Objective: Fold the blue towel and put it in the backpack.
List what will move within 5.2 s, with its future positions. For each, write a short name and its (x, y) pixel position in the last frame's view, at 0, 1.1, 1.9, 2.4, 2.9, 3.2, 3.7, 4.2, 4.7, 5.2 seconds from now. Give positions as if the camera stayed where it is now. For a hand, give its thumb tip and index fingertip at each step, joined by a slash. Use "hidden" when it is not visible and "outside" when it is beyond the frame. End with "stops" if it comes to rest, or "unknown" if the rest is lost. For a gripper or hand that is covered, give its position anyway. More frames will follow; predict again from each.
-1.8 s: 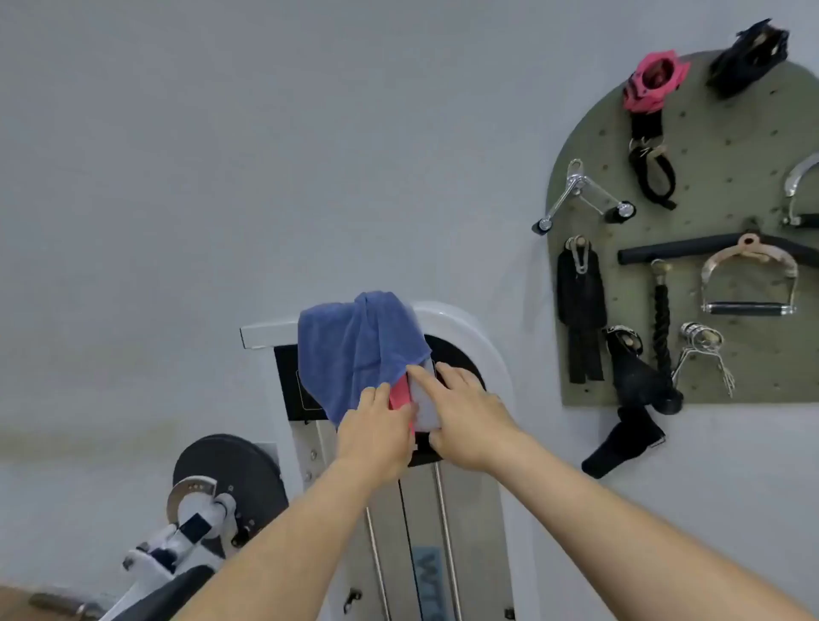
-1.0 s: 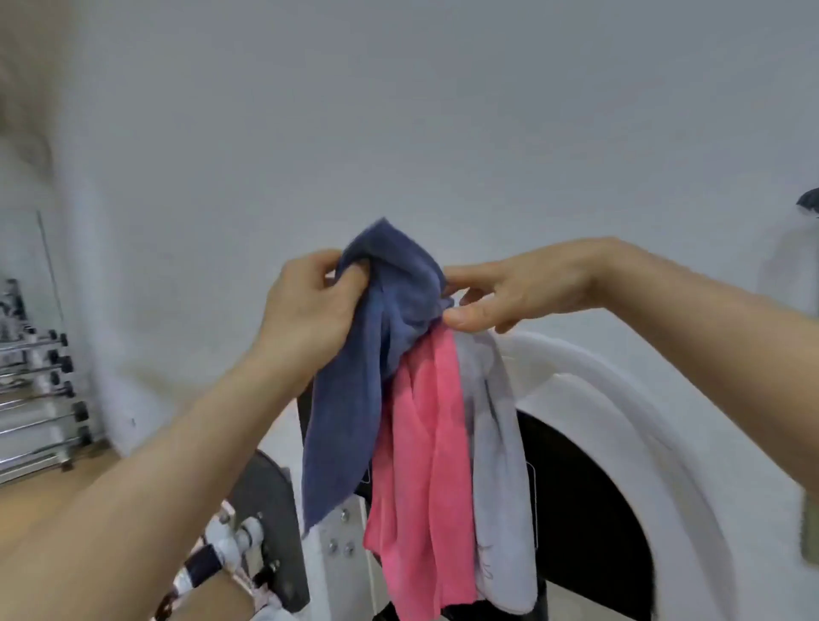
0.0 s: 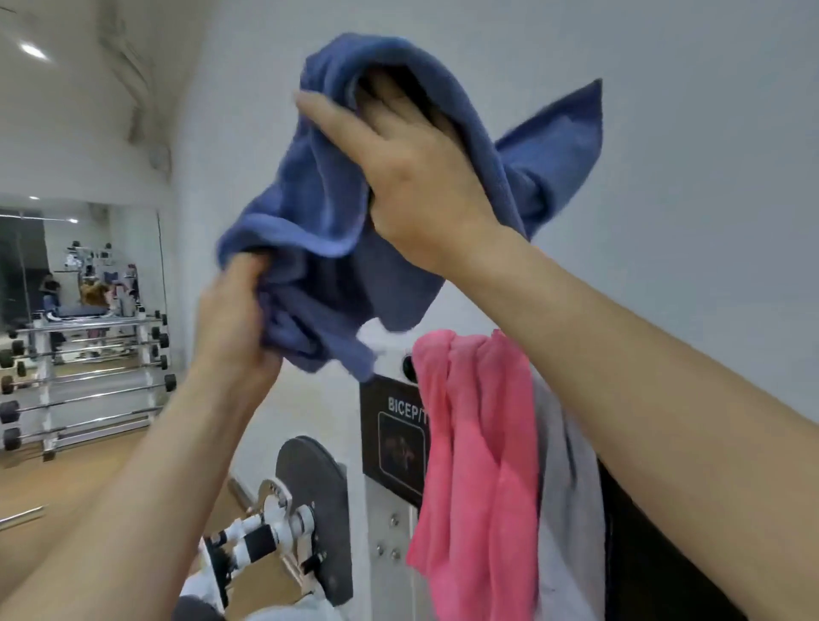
blue towel: (346, 218) hidden hidden hidden outside outside outside outside outside outside
left hand: (276, 246)/(290, 262) outside unknown

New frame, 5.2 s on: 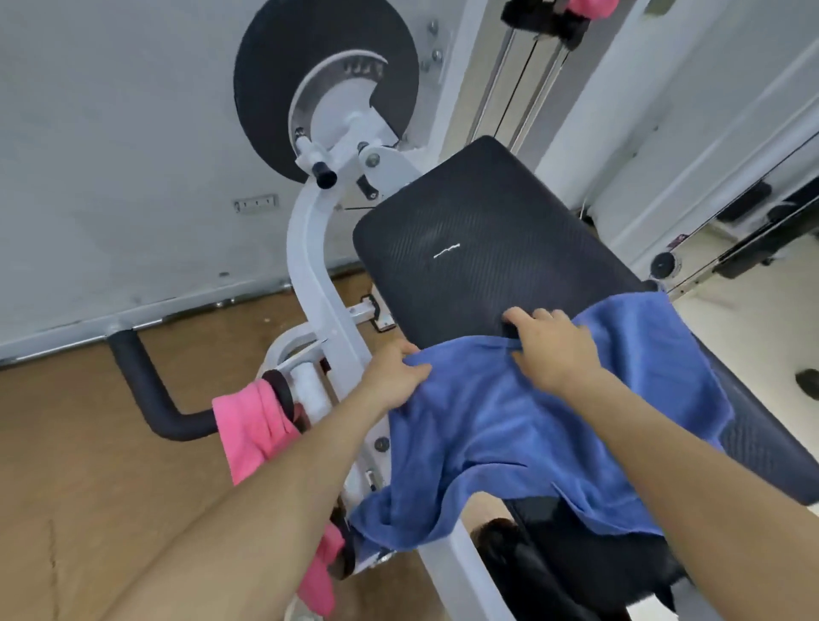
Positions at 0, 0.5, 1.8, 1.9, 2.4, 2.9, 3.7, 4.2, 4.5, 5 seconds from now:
blue towel: (531, 429) (544, 353) (505, 391) (490, 369) (504, 341) (533, 307) (556, 329) (549, 331) (514, 290) (491, 284)
left hand: (430, 368)/(427, 356) (449, 189)/(460, 172) (484, 335)/(503, 339) (451, 278)/(462, 269) (425, 183)/(426, 166) (458, 128)/(457, 131) (510, 286)/(512, 251) (398, 244)/(402, 254) (349, 155)/(353, 155) (352, 134)/(365, 136)
right hand: (522, 345)/(513, 322) (625, 358)/(606, 376) (496, 325)/(517, 306) (504, 326)/(519, 312) (553, 248)/(572, 257) (590, 219)/(613, 227) (565, 214)/(557, 217) (558, 203)/(558, 208) (523, 127)/(516, 136) (487, 144)/(475, 138)

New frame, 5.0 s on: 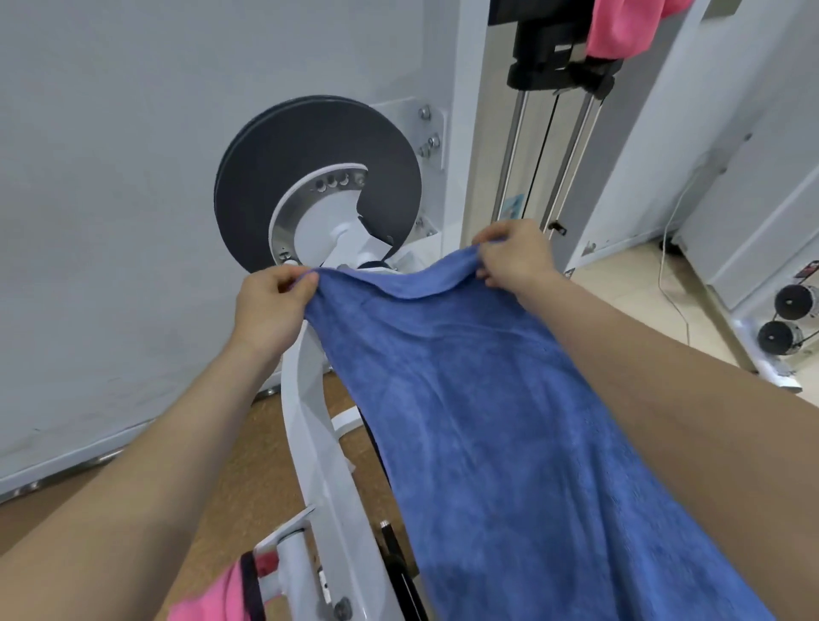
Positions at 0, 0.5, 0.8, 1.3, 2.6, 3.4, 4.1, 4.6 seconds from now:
blue towel: (512, 442) outside outside outside (570, 504) (561, 498) (573, 506) (551, 504)
left hand: (311, 272)/(325, 273) outside outside outside (516, 553)/(507, 540) outside outside outside
right hand: (488, 248)/(472, 241) (818, 565)/(791, 561) outside outside (619, 352)/(612, 339) (750, 615)/outside (790, 609)/outside (713, 604)/(754, 513)

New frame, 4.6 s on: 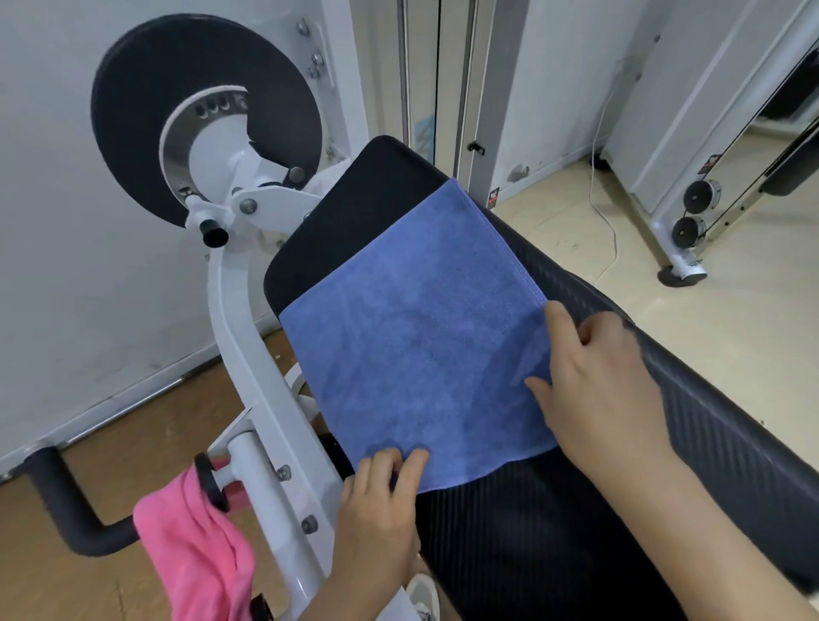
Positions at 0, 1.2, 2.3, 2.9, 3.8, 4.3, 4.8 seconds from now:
blue towel: (422, 346) (379, 432) (439, 393) (443, 392) (470, 351) (453, 380) (451, 390)
left hand: (389, 494)/(418, 448) (348, 220)/(380, 222) (414, 227)/(417, 227) (421, 242)/(426, 236) (334, 224)/(344, 205) (328, 334)/(331, 322) (366, 336)/(354, 337)
right hand: (532, 385)/(556, 315) (543, 425)/(612, 462) (556, 373)/(577, 384) (568, 374)/(590, 361) (601, 318)/(600, 309) (538, 524)/(519, 503) (558, 386)/(576, 375)

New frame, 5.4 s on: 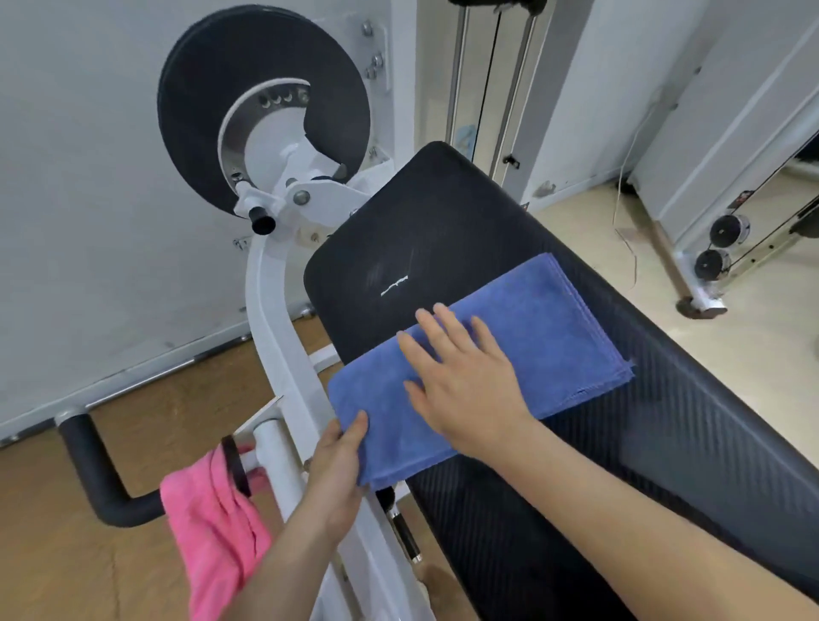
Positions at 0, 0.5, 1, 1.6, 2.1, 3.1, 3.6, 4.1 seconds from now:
blue towel: (480, 365) (428, 379) (485, 341) (501, 377) (448, 366) (401, 411) outside outside
left hand: (368, 409)/(375, 402) (323, 359)/(323, 331) (549, 404)/(562, 343) (468, 382)/(445, 341) (416, 356)/(410, 308) (367, 389)/(354, 380) outside/(231, 577) outside
right hand: (421, 380)/(421, 340) (423, 344)/(413, 323) (524, 304)/(542, 334) (529, 317)/(489, 265) (501, 355)/(512, 345) (422, 371)/(409, 381) outside outside

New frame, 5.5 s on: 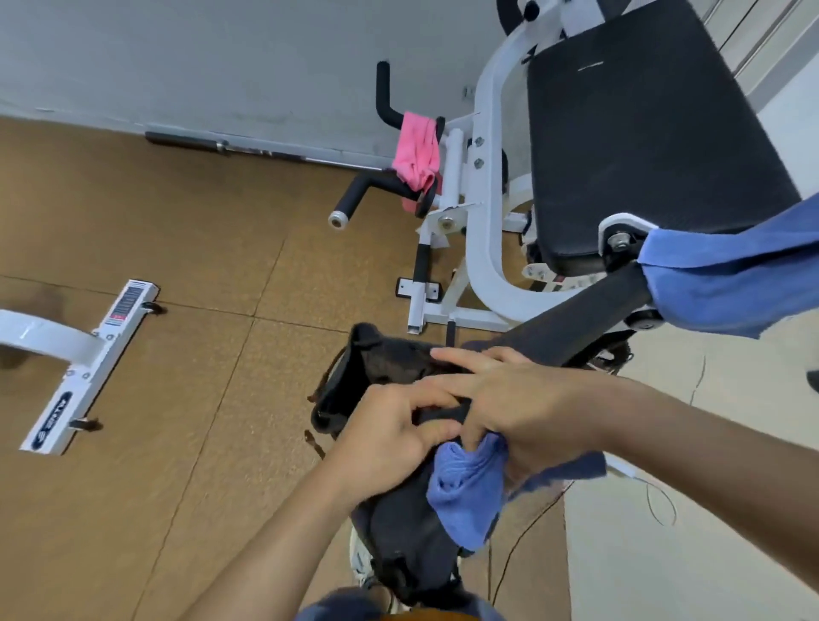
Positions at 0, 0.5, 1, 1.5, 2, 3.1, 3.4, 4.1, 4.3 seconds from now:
blue towel: (476, 484) (460, 485) outside (701, 75) outside (579, 61) (573, 119) (619, 156) (615, 132)
dark gray canvas backpack: (409, 474) (426, 428) (673, 213) (678, 77) outside (593, 117) (551, 162) (541, 197) (519, 141)
left hand: (458, 421)/(462, 409) (394, 400)/(394, 403) (454, 113)/(515, 42) outside outside unknown
right hand: (492, 492)/(481, 465) (484, 481)/(497, 456) outside/(803, 286) (688, 26)/(709, 44) outside (575, 20)/(573, 28) (554, 87)/(577, 90) (621, 127)/(624, 127) (614, 110)/(610, 96)

